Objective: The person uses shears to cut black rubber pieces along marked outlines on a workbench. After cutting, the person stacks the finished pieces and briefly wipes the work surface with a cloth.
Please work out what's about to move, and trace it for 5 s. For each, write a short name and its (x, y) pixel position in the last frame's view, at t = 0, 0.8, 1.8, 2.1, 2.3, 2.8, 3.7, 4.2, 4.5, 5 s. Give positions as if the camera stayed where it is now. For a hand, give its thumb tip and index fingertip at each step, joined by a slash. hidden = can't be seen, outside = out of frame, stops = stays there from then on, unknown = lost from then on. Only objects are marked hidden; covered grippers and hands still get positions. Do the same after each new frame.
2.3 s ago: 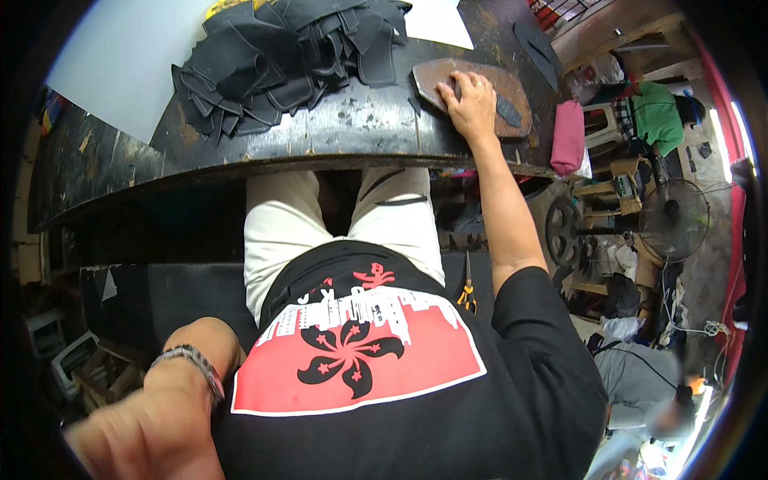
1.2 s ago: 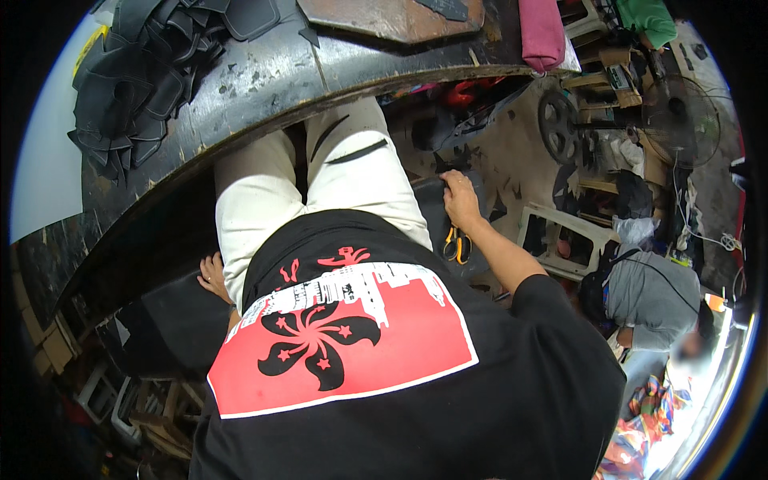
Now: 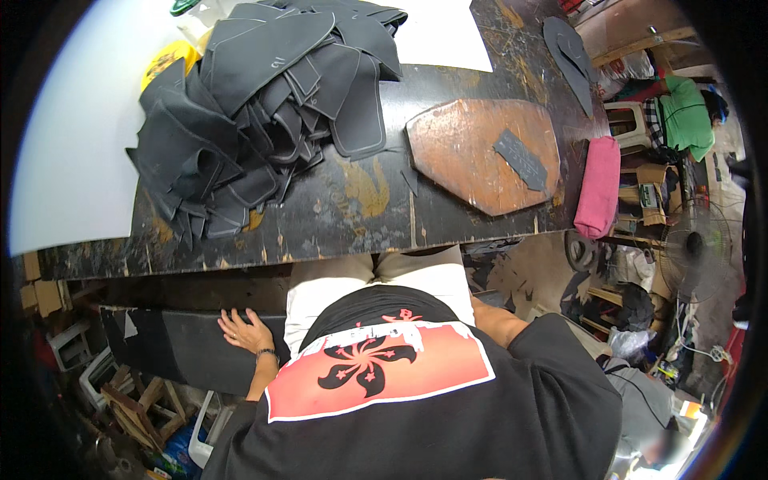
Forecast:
large sole-shaped black rubber piece: (264, 54) (264, 54) (264, 54) (267, 58) (279, 58) (377, 66) (401, 71) (407, 79) (496, 56) (516, 39)
small pointed black rubber piece: hidden hidden hidden hidden hidden hidden (358, 54) (343, 41) (440, 5) (452, 36)
left hand: (246, 310)/(233, 310) (184, 228)/(172, 219) (230, 142)/(196, 118) (229, 143)/(195, 119) unknown
right hand: (438, 301)/(438, 285) (442, 283)/(454, 273) (311, 45)/(329, 13) (324, 34)/(332, 12) (365, 23)/(363, 14) outside (364, 44)/(373, 30) (371, 45)/(380, 44) (461, 9)/(467, 15) outside

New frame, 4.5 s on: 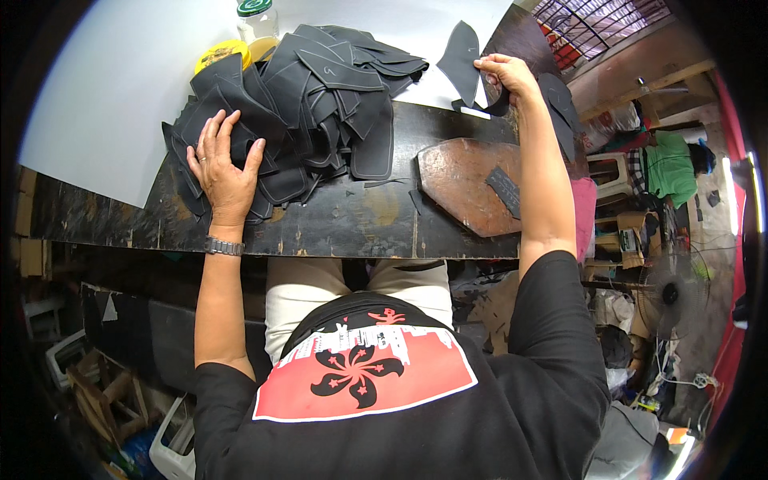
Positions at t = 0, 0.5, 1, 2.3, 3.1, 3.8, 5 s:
large sole-shaped black rubber piece: (494, 106) (514, 91) (558, 110) stops
small pointed black rubber piece: (461, 60) (466, 91) stops
pointed black rubber piece: (396, 60) (396, 60) (379, 53) (470, 82) stops
curved black rubber panel: hidden hidden hidden (373, 47) (371, 33) (429, 88) (545, 148)
right hand: (471, 63)/(475, 68) (495, 21)/(503, 34) (374, 58)/(394, 55) (472, 93)/(486, 87) (407, 37)/(403, 32) (440, 93)/(451, 75) (477, 101)/(480, 88)

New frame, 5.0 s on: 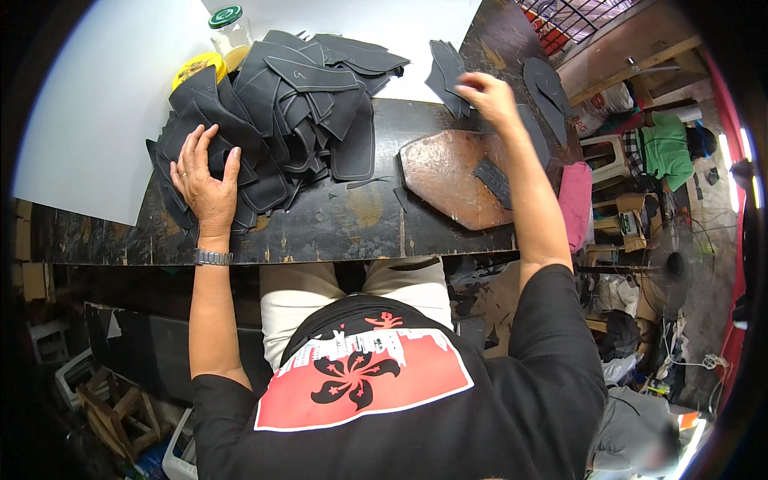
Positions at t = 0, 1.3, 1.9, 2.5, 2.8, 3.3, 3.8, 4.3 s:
broad black rubber panel: (360, 54) (360, 54) (350, 53) (372, 67) (419, 87) (531, 123) (513, 117) (523, 132)
right hand: (460, 91)/(463, 78) (517, 147)/(525, 153) (353, 62)/(370, 52) (374, 63)/(383, 61) (431, 88)/(432, 71) (542, 130)/(545, 122) (498, 121)/(512, 103) (377, 57)/(370, 44)

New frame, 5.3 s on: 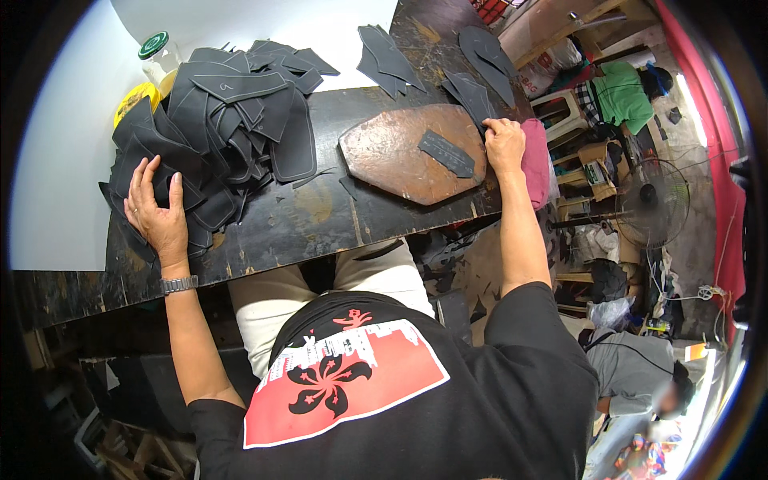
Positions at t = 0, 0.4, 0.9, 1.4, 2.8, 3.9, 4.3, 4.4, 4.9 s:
angular black rubber piece: (311, 60) (311, 60) (311, 60) (294, 56) (393, 50) hidden hidden hidden hidden
wing-shaped black rubber piece: hidden hidden hidden hidden (304, 54) (391, 50) (392, 50) (398, 49) (382, 49)
right hand: (490, 128)/(486, 122) (490, 107)/(485, 102) (385, 72)/(393, 67) (289, 67)/(297, 49) (298, 62)/(296, 51) (417, 65)/(419, 63) (419, 64)/(422, 63) (422, 63)/(424, 63) (379, 66)/(387, 52)

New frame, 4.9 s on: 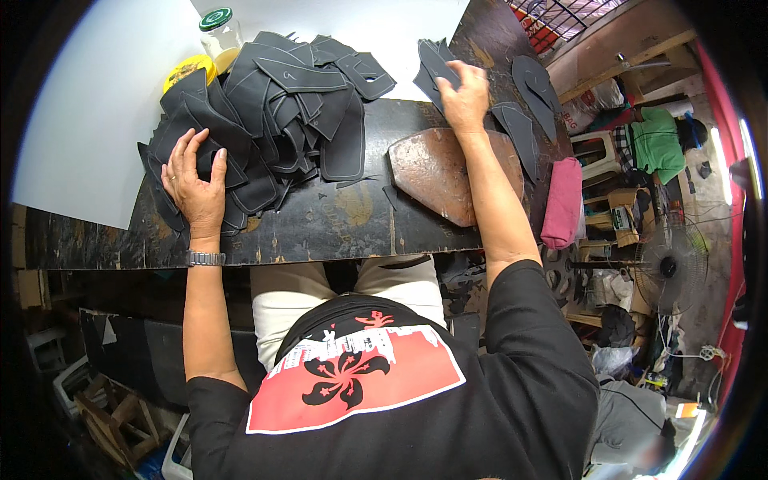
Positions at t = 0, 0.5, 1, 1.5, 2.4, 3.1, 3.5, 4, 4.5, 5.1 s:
pink fabric pouch: (562, 203) (562, 203) (562, 203) (562, 203) (556, 185) (506, 179) stops
small rough dark gray strip: hidden hidden hidden (497, 165) hidden hidden hidden (532, 187) (560, 192) (566, 196)
U-shaped black rubber piece: (367, 76) (361, 68) (416, 151) stops
right hand: (435, 82)/(443, 70) (373, 83)/(370, 78) (456, 169)/(451, 144) (496, 177)/(502, 160) (560, 185)/(566, 192) (535, 192)/(540, 196) (533, 185)/(540, 191) (534, 187)/(542, 185) (571, 200)/(579, 195) (515, 169)/(519, 169)

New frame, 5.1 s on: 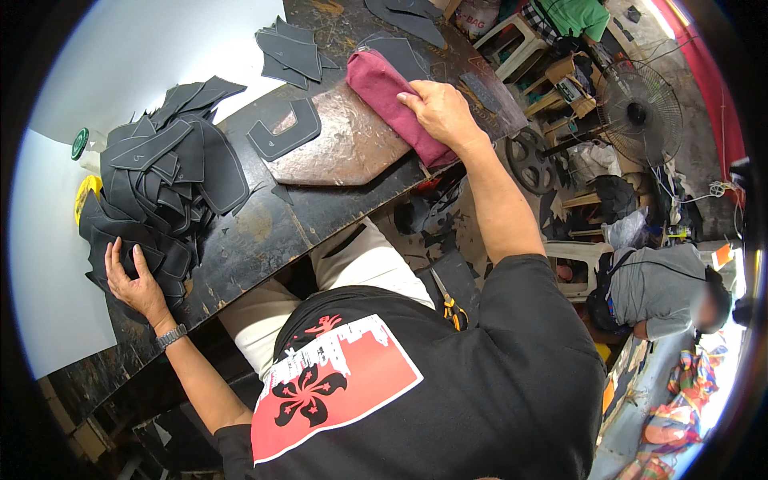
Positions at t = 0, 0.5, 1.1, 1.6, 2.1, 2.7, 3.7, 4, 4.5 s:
pink fabric pouch: (400, 106) (501, 65) (486, 83) (491, 89) stops
U-shaped black rubber piece: (288, 138) (288, 138) (288, 138) (288, 138) (301, 126) (320, 122) stops
long black rubber panel marked 9: (150, 149) (150, 149) (150, 149) (150, 149) (150, 149) (150, 149) (146, 137) (301, 60) (396, 60)
right hand: (400, 95)/(409, 92) (506, 53)/(513, 58) (494, 76)/(505, 84) (415, 88)/(422, 64) (327, 118)/(323, 110) (398, 56)/(403, 50) (173, 126)/(165, 117) (328, 62)/(330, 53) (405, 55)/(410, 52)

